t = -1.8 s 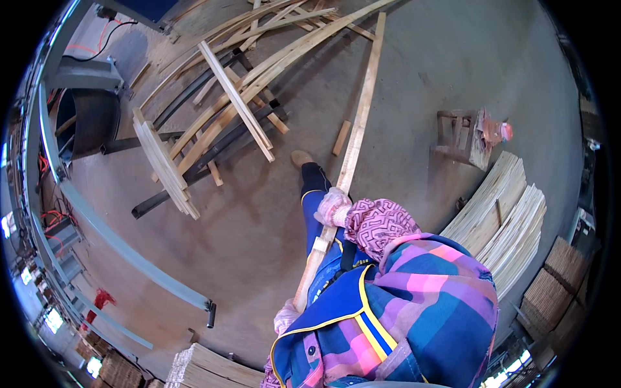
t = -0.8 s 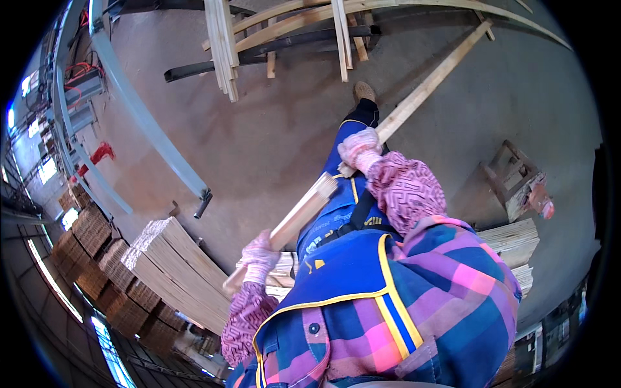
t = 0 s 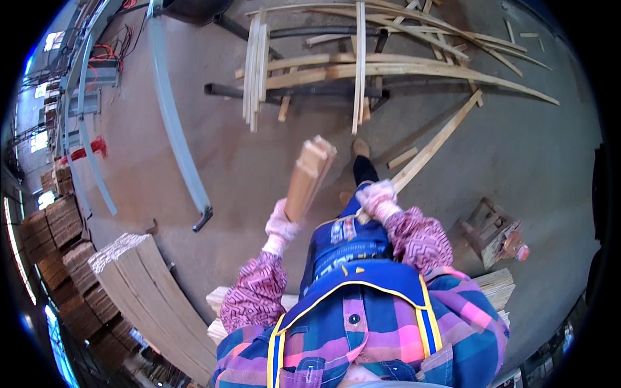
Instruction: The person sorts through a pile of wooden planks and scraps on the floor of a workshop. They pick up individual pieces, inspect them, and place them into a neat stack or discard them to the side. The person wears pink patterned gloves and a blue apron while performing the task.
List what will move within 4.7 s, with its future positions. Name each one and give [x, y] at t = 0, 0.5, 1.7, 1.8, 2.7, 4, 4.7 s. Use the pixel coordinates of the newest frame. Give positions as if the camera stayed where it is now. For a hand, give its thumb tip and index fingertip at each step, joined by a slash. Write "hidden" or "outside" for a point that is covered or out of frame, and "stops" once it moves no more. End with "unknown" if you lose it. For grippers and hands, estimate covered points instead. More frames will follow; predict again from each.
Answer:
long wooden plank: [433, 145] [427, 143] [416, 147] [412, 148] [375, 174] [382, 194] [360, 191]
short wooden slat: [304, 184] [326, 77] [350, 72] stops
left hand: [302, 218]/[291, 199] [324, 79]/[320, 65] [378, 137]/[372, 131] [378, 148]/[371, 143] [307, 235]/[302, 221] [300, 269]/[285, 253] [278, 280]/[265, 268]
right hand: [364, 202]/[364, 200] [355, 212]/[361, 215] [343, 204]/[345, 204] [339, 203]/[341, 202] [396, 178]/[399, 172] [344, 198]/[343, 197] [339, 200]/[335, 194]

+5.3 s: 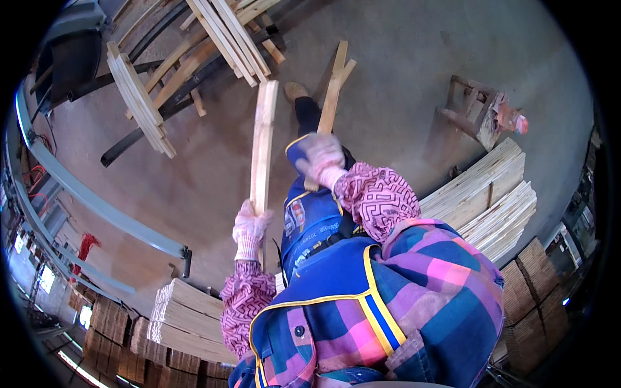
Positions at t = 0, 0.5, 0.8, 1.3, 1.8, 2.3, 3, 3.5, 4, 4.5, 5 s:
long wooden plank: [329, 109] [329, 117] [347, 102] [358, 75] [355, 73] [364, 79] [358, 63] [328, 48] [315, 160] [333, 181] [387, 115]
short wooden slat: [261, 170] [281, 130] [201, 120] [188, 105] [190, 102] [195, 93] [138, 104] [148, 102] stops
left hand: [271, 214]/[257, 208] [282, 179]/[266, 168] [215, 136]/[215, 114] [186, 95]/[176, 98] [194, 94]/[182, 98] [200, 94]/[189, 95] [163, 108]/[148, 106] [277, 61]/[266, 54] [279, 208]/[269, 191] [291, 237]/[279, 229] [295, 238]/[285, 234]
right hand: [301, 161]/[305, 146] [329, 137]/[325, 131] [346, 123]/[344, 117] [363, 95]/[360, 93] [361, 92]/[359, 91] [365, 96]/[363, 96] [369, 89]/[368, 89] [302, 94]/[309, 85] [379, 81]/[397, 87] [385, 113]/[405, 115] [389, 99]/[409, 97]

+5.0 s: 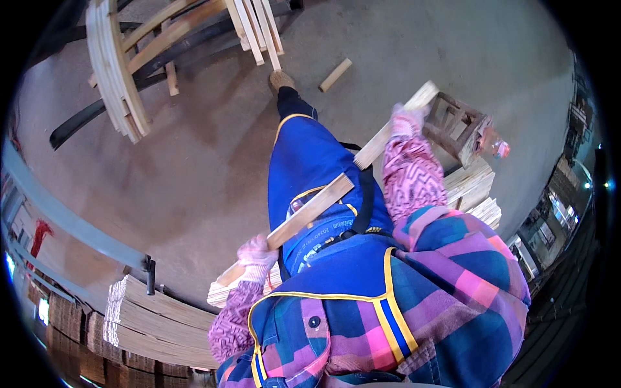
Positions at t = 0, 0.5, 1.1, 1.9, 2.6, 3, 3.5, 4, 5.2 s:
long wooden plank: [395, 124] [371, 127] [352, 52] outside [122, 39] [110, 42] [110, 42] hidden hidden
short wooden slat: [289, 228] [226, 172] [179, 89] outside outside outside outside hidden hidden
left hand: [274, 246]/[263, 242] [238, 203]/[218, 199] [213, 146]/[167, 127] outside [199, 151]/[200, 145] [197, 132]/[197, 125] [180, 66]/[174, 61] outside outside
right hand: [397, 107]/[417, 109] [355, 106]/[394, 82] [323, 40]/[361, 7] outside [122, 33]/[136, 16] [123, 46]/[145, 24] outside outside outside

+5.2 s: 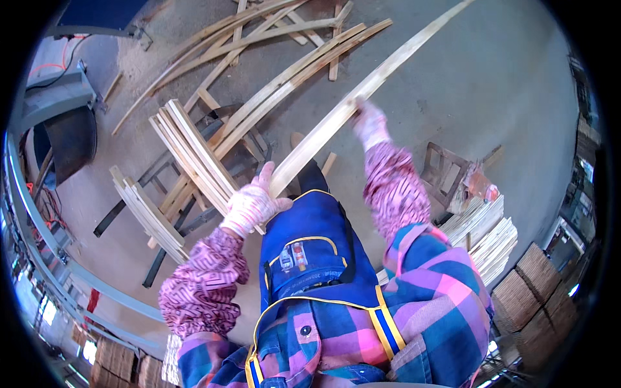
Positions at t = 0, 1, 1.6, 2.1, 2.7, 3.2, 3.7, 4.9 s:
long pale wooden plank: [349, 105] [321, 192] [302, 237] [379, 148] [354, 160] [348, 150] [342, 174] [320, 185]
short wooden slat: hidden hidden hidden [178, 273] [194, 221] [198, 200] stops
left hand: [287, 204]/[268, 167] [269, 319]/[262, 316] [260, 305]/[252, 301] [222, 278]/[201, 267] [210, 197]/[199, 186] [208, 194]/[198, 187] [314, 220]/[298, 185] [252, 287]/[242, 279]
right hand: [358, 99]/[356, 99] [309, 177]/[311, 180] [326, 180]/[330, 186] [341, 157]/[348, 159] [343, 181]/[348, 185] [326, 186]/[330, 184] [279, 268]/[274, 258] [306, 179]/[314, 182]

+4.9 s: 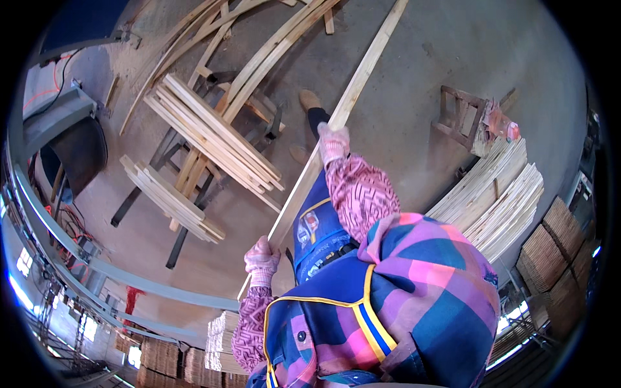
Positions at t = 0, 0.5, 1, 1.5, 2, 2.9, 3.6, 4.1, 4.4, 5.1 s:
long pale wooden plank: [335, 126] [362, 76] [366, 77] [353, 90] [343, 100] [367, 87] [338, 87] [341, 118] [337, 109] [380, 55]
short wooden slat: hidden [269, 235] [325, 108] [298, 187] [295, 222] [192, 169] hidden hidden hidden hidden
left hand: [278, 249]/[266, 242] [262, 279]/[247, 271] [314, 148]/[302, 135] [290, 232]/[273, 214] [279, 269]/[264, 248] [203, 173]/[197, 166] [328, 152]/[306, 137] [312, 211]/[294, 203] [305, 205]/[295, 204] [270, 214]/[255, 201]
right hand: [320, 125]/[330, 128] [314, 124]/[330, 134] [295, 174]/[296, 163] [327, 104]/[345, 108] [324, 105]/[332, 114] [350, 139]/[355, 139] [316, 197]/[314, 191] [317, 136]/[327, 134] [302, 130]/[304, 131] [346, 113]/[364, 122]

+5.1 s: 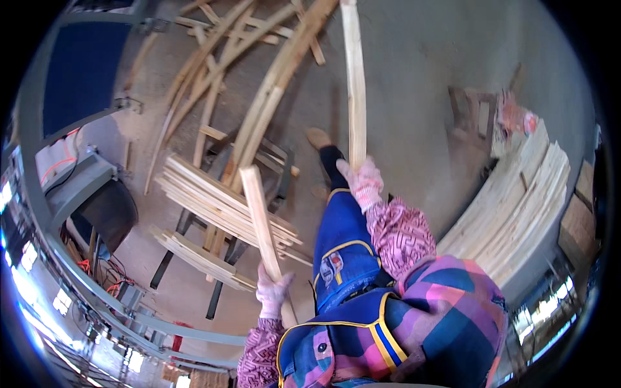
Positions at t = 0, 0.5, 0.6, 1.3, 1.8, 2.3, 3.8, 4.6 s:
long pale wooden plank: [357, 97] [215, 221] [214, 219] [215, 223] [208, 223] [208, 223] hidden hidden
short wooden slat: [266, 242] [203, 231] [207, 232] [212, 230] [204, 227] [204, 227] hidden hidden
long knotty wooden plank: [264, 118] [264, 118] [264, 118] [264, 118] [258, 149] [265, 134] [344, 201] [334, 213]
left hand: [285, 273]/[270, 263] [234, 188]/[225, 180] [235, 214]/[222, 202] [235, 229]/[232, 224] [233, 229]/[235, 229] [236, 243]/[237, 241] [280, 303]/[268, 298] [307, 321]/[296, 320]
right hand: [339, 165]/[362, 166] [307, 267]/[298, 247] [310, 275]/[300, 255] [309, 150]/[312, 146] [263, 126]/[269, 127] [270, 106]/[273, 109] [370, 123]/[387, 125] [336, 178]/[341, 184]

